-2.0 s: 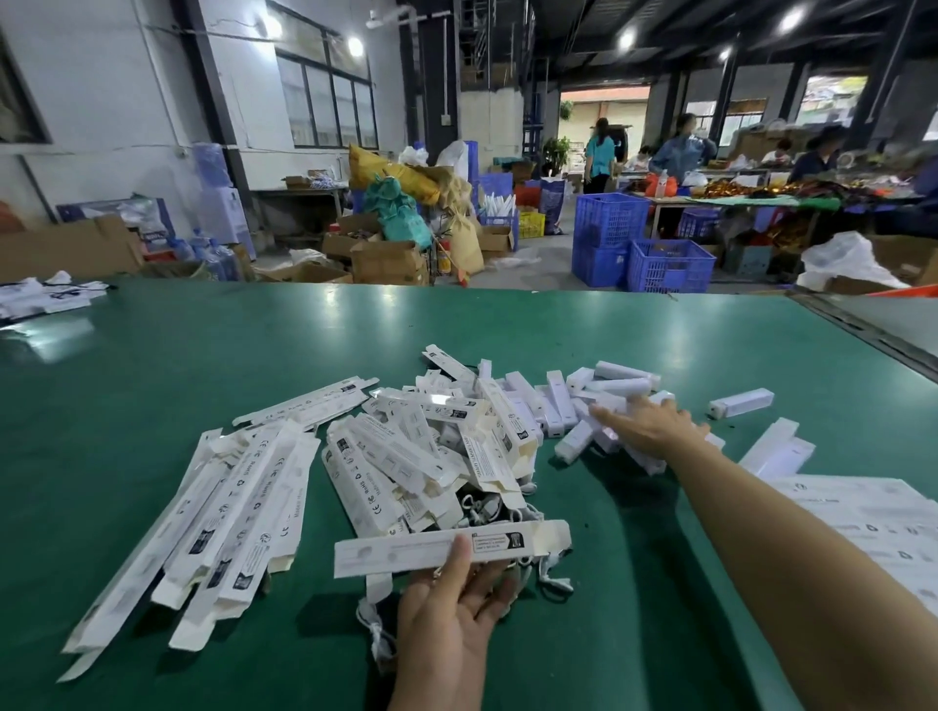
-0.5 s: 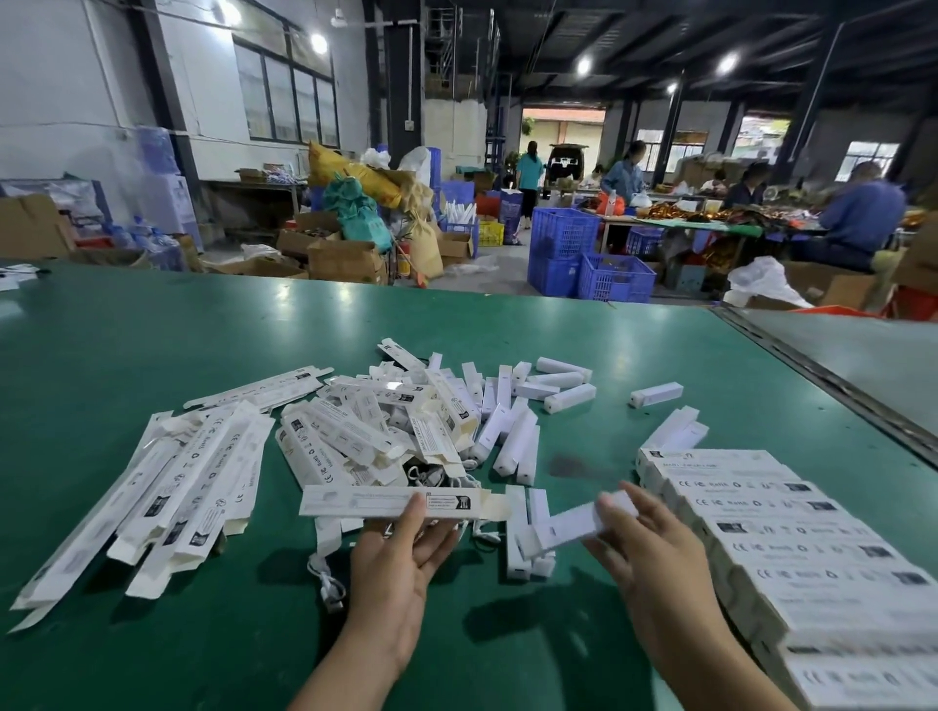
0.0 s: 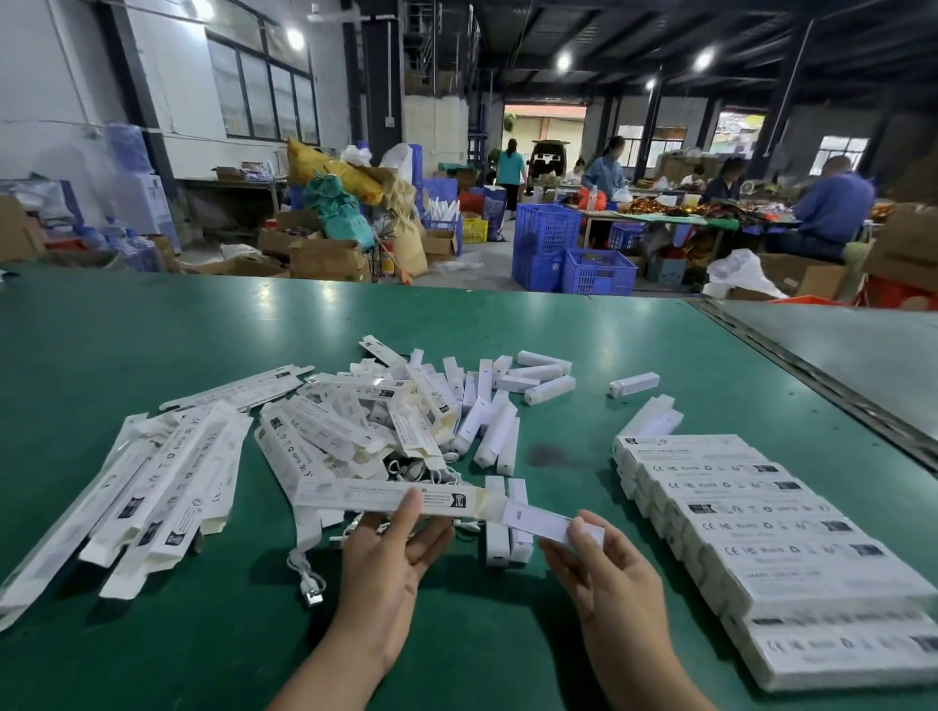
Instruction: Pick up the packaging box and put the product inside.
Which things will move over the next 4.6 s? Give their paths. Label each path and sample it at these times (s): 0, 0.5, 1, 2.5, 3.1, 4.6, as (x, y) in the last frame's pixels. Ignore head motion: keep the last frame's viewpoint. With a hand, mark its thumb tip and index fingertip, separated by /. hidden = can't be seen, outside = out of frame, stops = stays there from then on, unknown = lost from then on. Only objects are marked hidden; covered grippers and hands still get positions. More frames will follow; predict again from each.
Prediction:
long white printed packaging box: (393, 497) (401, 500) (417, 501) (384, 503) (394, 493) (438, 500)
coiled white USB cable: hidden hidden hidden (457, 498) (491, 533) hidden
left hand: (420, 501)/(412, 506) (436, 508)/(439, 528) (449, 513)/(460, 505) (367, 477)/(367, 448) (382, 479)/(368, 444) (452, 513)/(431, 450)
right hand: (570, 527)/(569, 522) (559, 528)/(579, 535) (502, 549)/(479, 534) (474, 541)/(452, 489) (482, 547)/(496, 540) (486, 565)/(497, 561)

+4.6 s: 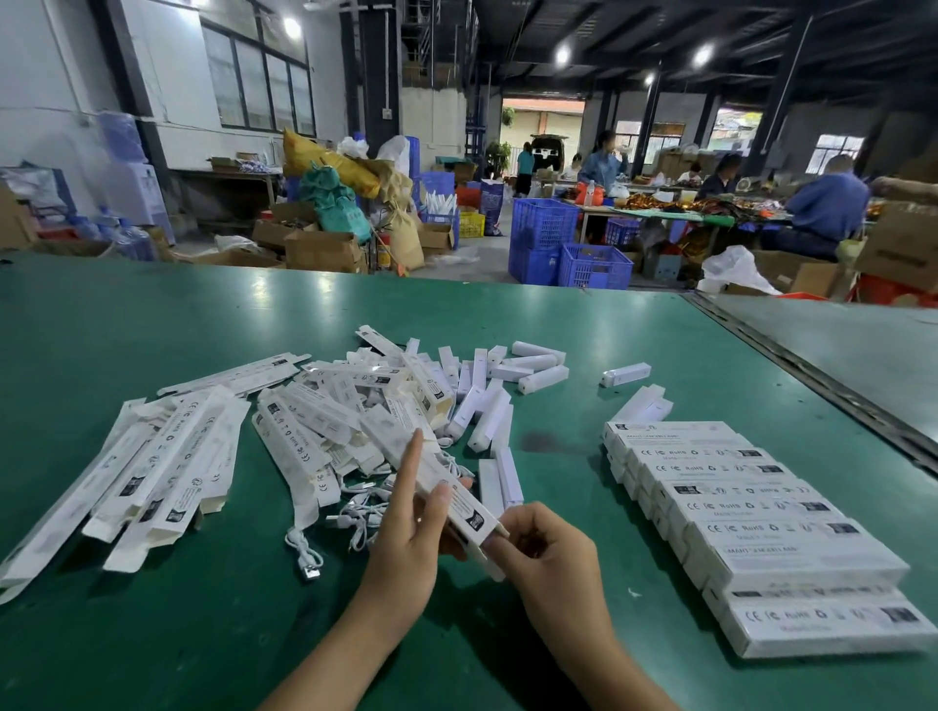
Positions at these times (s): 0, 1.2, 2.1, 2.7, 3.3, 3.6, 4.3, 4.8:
long white printed packaging box: (432, 476) (430, 477) (432, 478) (432, 470) (451, 481) (440, 464) (766, 572) (803, 602)
left hand: (446, 490)/(427, 429) (465, 517)/(459, 461) (456, 502)/(473, 471) (451, 503)/(470, 479) (455, 513)/(487, 507) (462, 510)/(491, 489) (474, 514)/(421, 433) (470, 510)/(418, 436)
right hand: (479, 540)/(489, 535) (487, 569)/(466, 513) (478, 534)/(485, 522) (483, 535)/(483, 532) (467, 555)/(488, 524) (466, 527)/(458, 551) (650, 546)/(630, 545) (705, 574)/(682, 576)

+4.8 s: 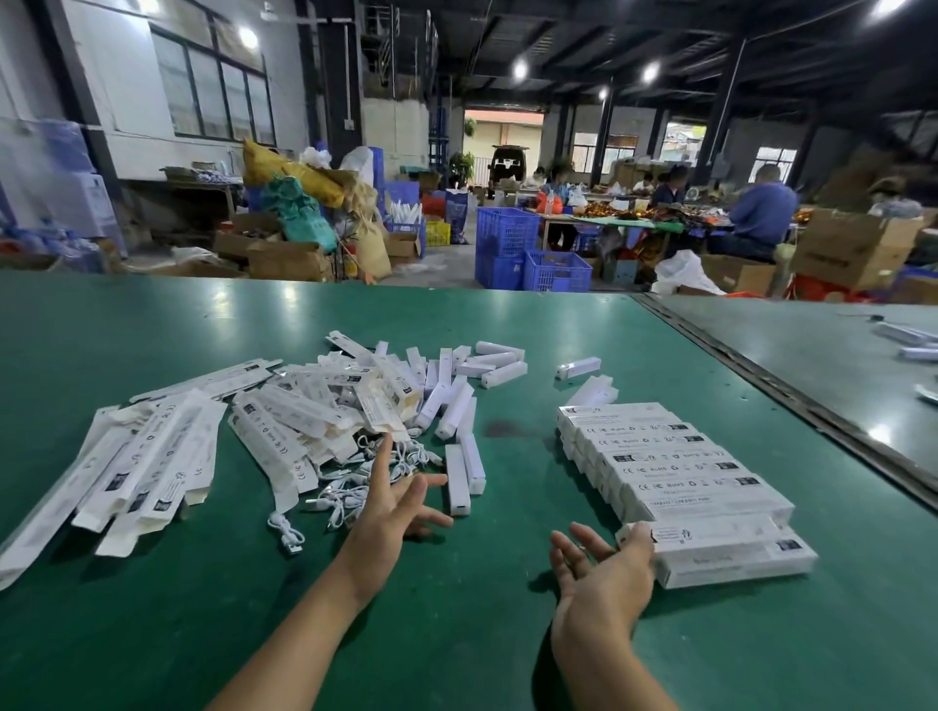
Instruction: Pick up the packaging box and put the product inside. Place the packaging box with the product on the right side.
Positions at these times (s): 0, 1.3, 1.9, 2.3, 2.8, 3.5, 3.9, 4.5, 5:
long white printed packaging box: (703, 534) (743, 537) stops
long white printed packaging box: (278, 446) (278, 446) (267, 425) (261, 396) (478, 414) (505, 428) (437, 481) (438, 497) (459, 455)
left hand: (433, 473)/(388, 423) (435, 484)/(404, 438) (320, 439)/(291, 407) (270, 443)/(246, 412) (448, 449)/(449, 417) (491, 483)/(489, 457) (435, 447)/(422, 417) (403, 449)/(430, 442) (495, 500)/(425, 429)
right hand: (634, 523)/(617, 528) (672, 538)/(628, 536) (655, 534)/(613, 529) (642, 527)/(608, 530) (528, 484)/(506, 468) (515, 484)/(486, 463) (474, 531)/(466, 504) (469, 537)/(471, 526) (503, 494)/(469, 502)

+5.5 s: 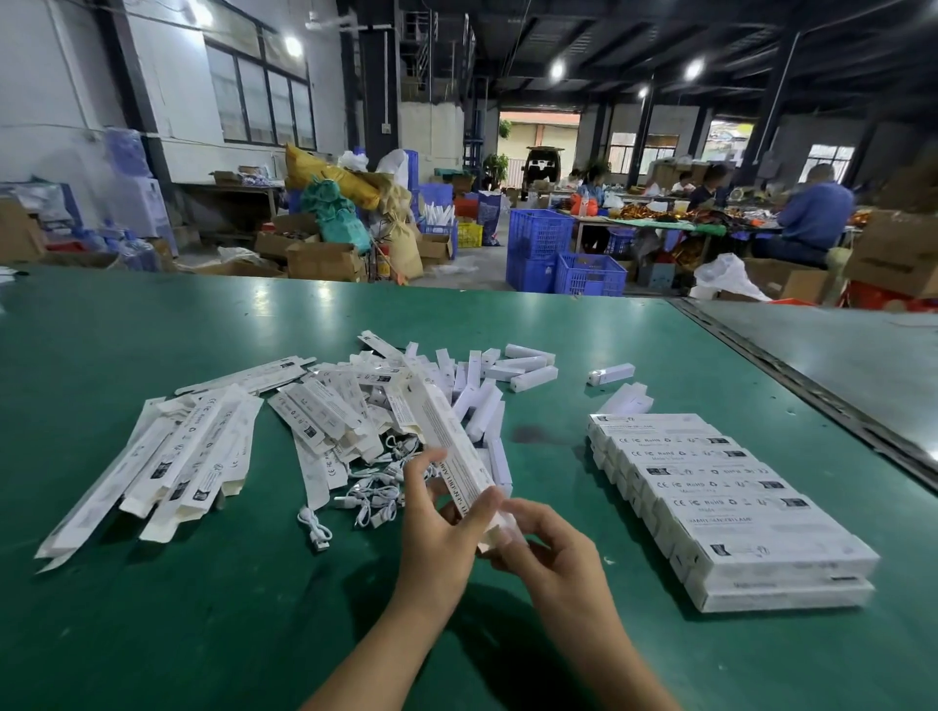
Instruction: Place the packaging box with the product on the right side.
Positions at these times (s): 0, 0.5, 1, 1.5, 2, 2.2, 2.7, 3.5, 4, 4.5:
long white printed packaging box: (457, 454) (503, 474) (493, 473) (496, 471) (488, 469) (491, 469) (524, 491) (431, 459) (374, 463) (374, 462)
small white stick lamp: (483, 477) (483, 477) (483, 477) (483, 477) (483, 477) (483, 477) (483, 477) (483, 477) (483, 477) (485, 496)
left hand: (507, 489)/(458, 449) (498, 493)/(518, 459) (504, 503)/(506, 475) (491, 491)/(506, 470) (500, 500)/(510, 476) (523, 517)/(520, 482) (513, 496)/(526, 487) (442, 465)/(451, 468) (382, 454)/(393, 460) (380, 450)/(398, 465)
right hand: (495, 536)/(492, 512) (514, 531)/(522, 516) (517, 546)/(509, 517) (520, 523)/(521, 493) (532, 527)/(524, 507) (529, 530)/(525, 516) (541, 547)/(531, 484) (514, 531)/(516, 487) (506, 504)/(492, 461) (485, 539)/(494, 525)

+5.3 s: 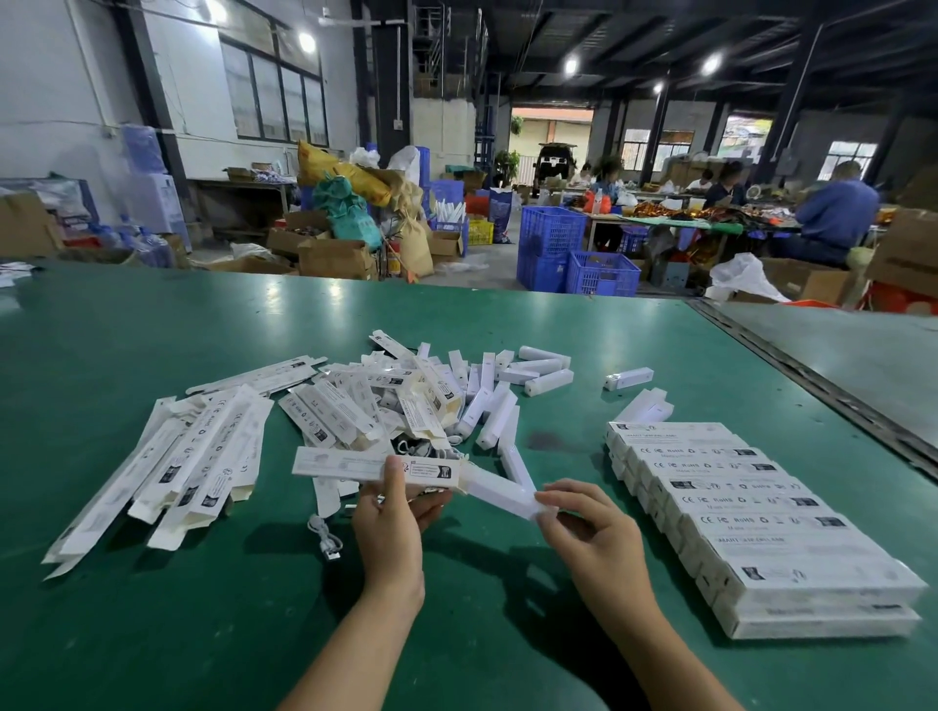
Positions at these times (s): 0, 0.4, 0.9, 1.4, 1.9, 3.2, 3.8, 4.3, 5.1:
long white printed packaging box: (378, 468) (378, 466) (388, 463) (434, 471) (388, 459) (389, 459) (390, 462) (414, 461) (457, 461)
small white stick lamp: (501, 493) (508, 498) (508, 498) (522, 502) hidden hidden hidden hidden hidden
coiled white USB cable: hidden hidden hidden hidden hidden (512, 556) (521, 560) (515, 524) (525, 520)
left hand: (392, 458)/(410, 466) (392, 459)/(409, 475) (412, 461)/(424, 475) (459, 472)/(461, 477) (408, 457)/(410, 458) (409, 456)/(407, 459) (409, 459)/(407, 463) (435, 461)/(431, 457) (487, 481)/(480, 473)
right hand: (540, 519)/(531, 507) (539, 532)/(533, 497) (541, 530)/(542, 500) (511, 525)/(527, 488) (493, 536)/(494, 486) (508, 555)/(492, 527) (511, 587)/(507, 563) (516, 547)/(526, 490) (513, 537)/(536, 493)

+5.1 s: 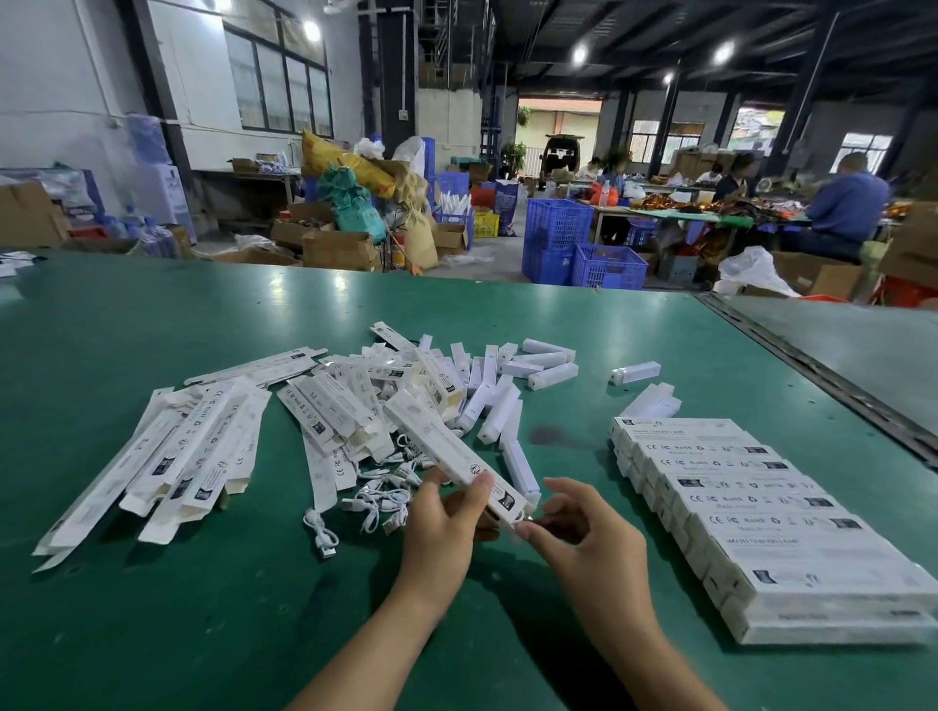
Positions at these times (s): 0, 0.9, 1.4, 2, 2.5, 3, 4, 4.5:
long white printed packaging box: (456, 456) (506, 476) (490, 470) (493, 475) (500, 468) (554, 442) (713, 446) (713, 446)
left hand: (487, 476)/(480, 468) (538, 508)/(525, 456) (518, 499)/(513, 469) (508, 486)/(516, 468) (537, 517)/(532, 489) (535, 512)/(548, 450) (511, 516)/(498, 469) (424, 451)/(462, 451)
right hand: (513, 534)/(538, 489) (538, 522)/(555, 514) (534, 549)/(516, 513) (535, 516)/(534, 507) (531, 524)/(543, 507) (527, 507)/(516, 500) (559, 484)/(561, 451) (519, 525)/(520, 518)

